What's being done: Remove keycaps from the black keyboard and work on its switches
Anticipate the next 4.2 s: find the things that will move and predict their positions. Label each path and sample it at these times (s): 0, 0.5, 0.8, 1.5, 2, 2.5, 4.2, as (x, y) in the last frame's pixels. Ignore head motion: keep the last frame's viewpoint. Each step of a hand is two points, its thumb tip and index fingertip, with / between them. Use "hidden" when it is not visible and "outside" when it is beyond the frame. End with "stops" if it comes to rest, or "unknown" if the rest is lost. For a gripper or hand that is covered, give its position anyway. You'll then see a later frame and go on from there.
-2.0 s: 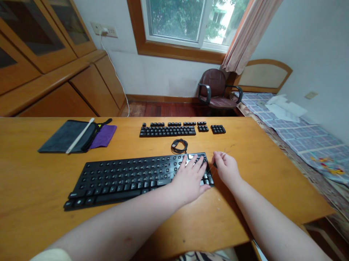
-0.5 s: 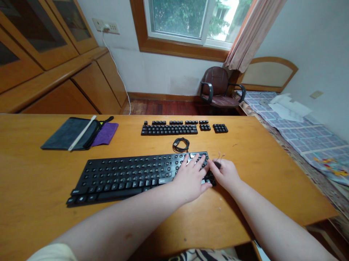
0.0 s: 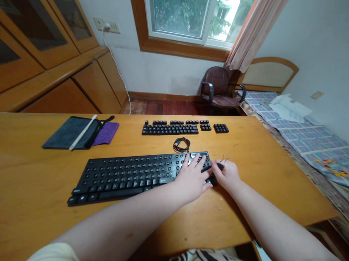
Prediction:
wire keycap puller with black handle: (221, 165) (221, 165) (220, 165) (228, 157) (221, 154) (218, 160) (225, 161)
left hand: (214, 186)/(214, 168) (213, 186)/(214, 168) (215, 185)/(214, 165) (219, 187)/(211, 164) (218, 185)/(209, 161) stops
right hand: (211, 162)/(216, 174) (211, 163)/(214, 174) (211, 163)/(214, 173) (216, 155)/(218, 167) (211, 153)/(213, 165) (208, 159)/(211, 169) (213, 158)/(213, 168)

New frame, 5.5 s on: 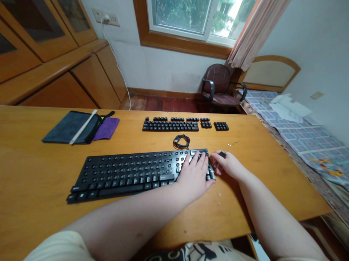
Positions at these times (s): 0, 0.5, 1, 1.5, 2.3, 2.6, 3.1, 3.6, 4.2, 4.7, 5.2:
wire keycap puller with black handle: (224, 153) (224, 156) (219, 162) (224, 163) (222, 174) (226, 166) (236, 171) (231, 155) (237, 141) (237, 133) (237, 133)
long black keycap: (212, 173) (212, 173) hidden hidden hidden (211, 174) (209, 169) (221, 154) (230, 141) (231, 137) (231, 133)
right hand: (212, 154)/(215, 162) (211, 155)/(214, 164) (208, 159)/(210, 168) (212, 158)/(215, 170) (212, 165)/(213, 174) (214, 160)/(215, 170) (221, 162)/(217, 172) (222, 153)/(216, 153) (231, 143)/(230, 143) (232, 136)/(235, 137) (230, 135)/(232, 136)

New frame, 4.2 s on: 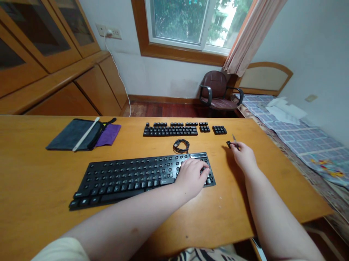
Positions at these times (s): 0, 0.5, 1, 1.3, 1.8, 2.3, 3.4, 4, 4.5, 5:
wire keycap puller with black handle: (236, 144) (235, 137) (235, 136) (235, 136) (233, 137) (232, 137) (232, 136) (231, 136) (242, 132) (226, 157)
long black keycap: (229, 144) (229, 140) (229, 137) (227, 135) stops
left hand: (208, 170)/(209, 170) (208, 170)/(209, 171) (207, 171)/(209, 172) (207, 171)/(209, 172) (208, 172)/(209, 173) (208, 172)/(209, 173) (208, 172)/(209, 173) (208, 172)/(209, 173) (208, 173)/(210, 170) (213, 183)/(205, 161)
right hand: (229, 146)/(229, 146) (230, 139)/(233, 140) (229, 138)/(231, 139) (227, 138)/(231, 138) (228, 139)/(228, 136) (227, 139)/(228, 136) (227, 138)/(229, 136) (228, 139)/(228, 136) (236, 132)/(234, 134) (215, 160)/(214, 162)

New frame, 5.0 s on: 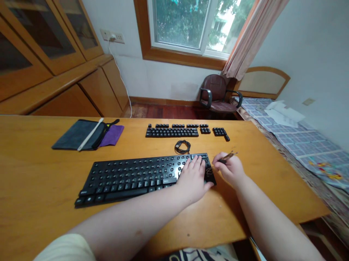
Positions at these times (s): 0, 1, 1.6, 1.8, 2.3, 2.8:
wire keycap puller with black handle: (227, 157) (216, 171) (219, 170) (219, 170) (235, 162) (232, 155)
left hand: (214, 183)/(206, 162) (214, 179)/(209, 164) (213, 179)/(209, 163) (213, 180)/(209, 164) (212, 179)/(209, 162) (210, 168)/(210, 163)
right hand: (216, 159)/(215, 162) (204, 172)/(206, 175) (206, 170)/(209, 175) (205, 169)/(208, 175) (218, 158)/(216, 165) (217, 153)/(214, 160)

